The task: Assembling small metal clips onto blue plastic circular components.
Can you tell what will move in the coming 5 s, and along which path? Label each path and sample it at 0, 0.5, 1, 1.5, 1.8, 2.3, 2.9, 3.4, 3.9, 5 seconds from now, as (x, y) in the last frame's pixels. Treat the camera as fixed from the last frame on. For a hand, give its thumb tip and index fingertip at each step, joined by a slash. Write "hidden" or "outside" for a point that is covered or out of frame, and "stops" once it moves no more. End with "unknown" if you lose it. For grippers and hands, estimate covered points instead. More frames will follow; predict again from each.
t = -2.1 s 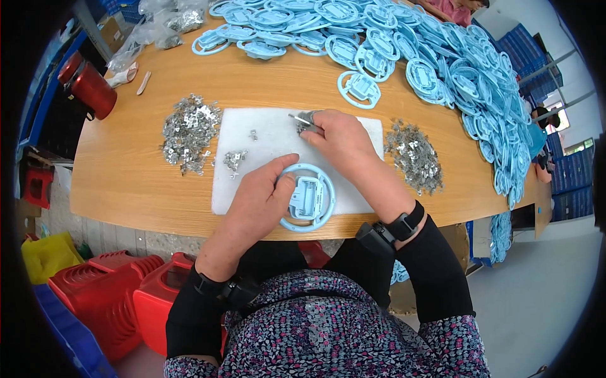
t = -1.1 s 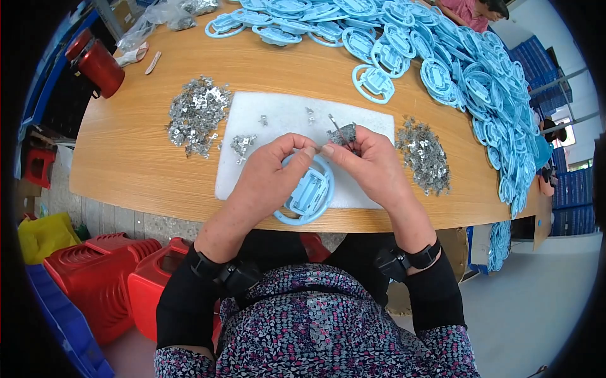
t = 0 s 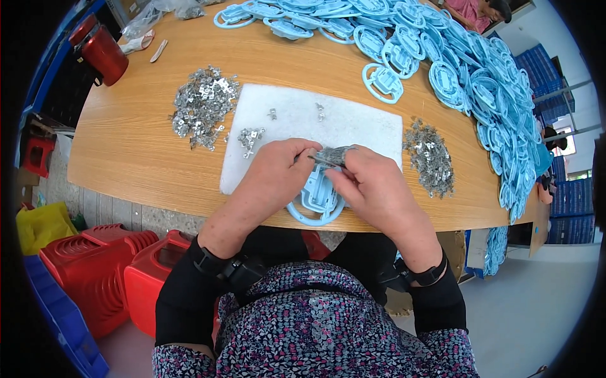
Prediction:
light blue plastic ring component: (316, 192) (318, 189) (320, 190) (320, 191) (319, 190) (336, 201) (330, 191) (326, 198) (345, 202) (339, 214)
thin metal pick tool: (327, 163) (347, 161) (343, 183) (354, 173) (360, 167) (371, 157) (372, 170) (385, 167) (393, 177) (383, 186)
left hand: (314, 152)/(317, 149) (312, 149)/(317, 150) (313, 150)/(318, 152) (312, 152)/(316, 149) (312, 151)/(315, 151) (326, 167)/(340, 162) (343, 178)/(361, 177) (335, 182)/(365, 190) (350, 188)/(347, 156) (345, 205)/(343, 189)
right hand: (333, 176)/(349, 176) (348, 174)/(361, 184) (358, 194)/(362, 196) (359, 189)/(365, 191) (349, 182)/(349, 182) (371, 166)/(364, 183) (351, 188)/(372, 188) (356, 196)/(358, 185) (373, 191)/(375, 202) (364, 200)/(363, 207)

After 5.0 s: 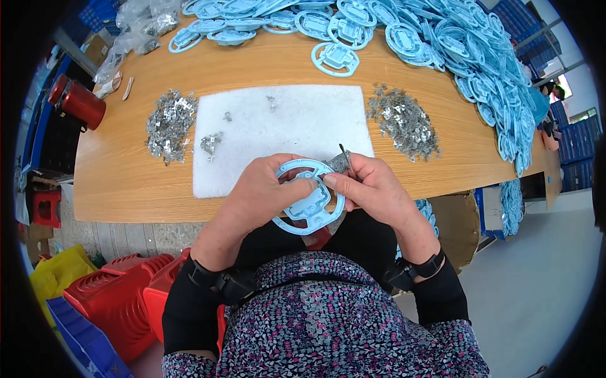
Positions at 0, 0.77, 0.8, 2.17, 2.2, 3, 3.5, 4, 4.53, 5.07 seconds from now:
thin metal pick tool: (347, 160) (359, 160) (361, 159) (472, 224) (473, 223) hidden hidden hidden hidden hidden
left hand: (310, 186)/(310, 172) (320, 178)/(316, 167) (320, 174)/(317, 163) (308, 148)/(300, 155) (308, 148)/(299, 155) (276, 152)/(272, 175) (277, 246)/(266, 265) (316, 236)/(315, 235) (319, 271)/(317, 273) (297, 304)/(297, 306)
right hand: (327, 177)/(332, 185) (339, 178)/(345, 188) (342, 177)/(347, 187) (467, 225)/(457, 230) (468, 223)/(457, 228) (408, 225)/(401, 234) (374, 282)/(363, 284) (376, 292)/(366, 296) (380, 324)/(369, 328) (363, 331)/(352, 335)

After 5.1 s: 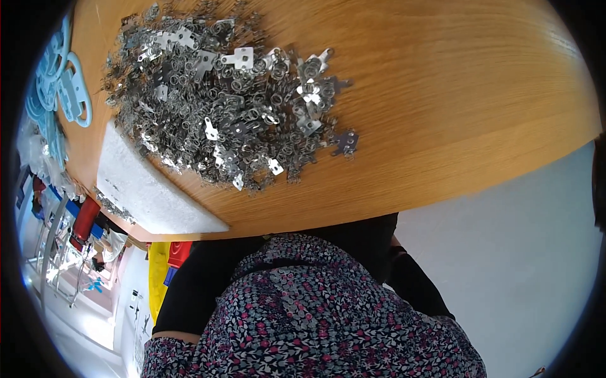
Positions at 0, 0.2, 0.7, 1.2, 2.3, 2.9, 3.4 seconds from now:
thin metal pick tool: hidden hidden hidden (500, 230) hidden (179, 248) (105, 189)
light blue plastic ring component: (48, 165) (48, 165) (48, 165) (48, 165) (49, 116) (176, 227) (195, 222)
left hand: (310, 224)/(315, 218) (315, 227)/(322, 222) (336, 176)/(345, 168) (312, 147)/(321, 128) (54, 134)/(51, 123) (127, 239)/(142, 218) (152, 229)/(169, 218)
right hand: (397, 222)/(386, 223) (396, 215)/(385, 215) (428, 189)/(417, 188) (505, 241)/(483, 221) (364, 216)/(341, 184) (177, 262)/(193, 229) (119, 195)/(114, 187)

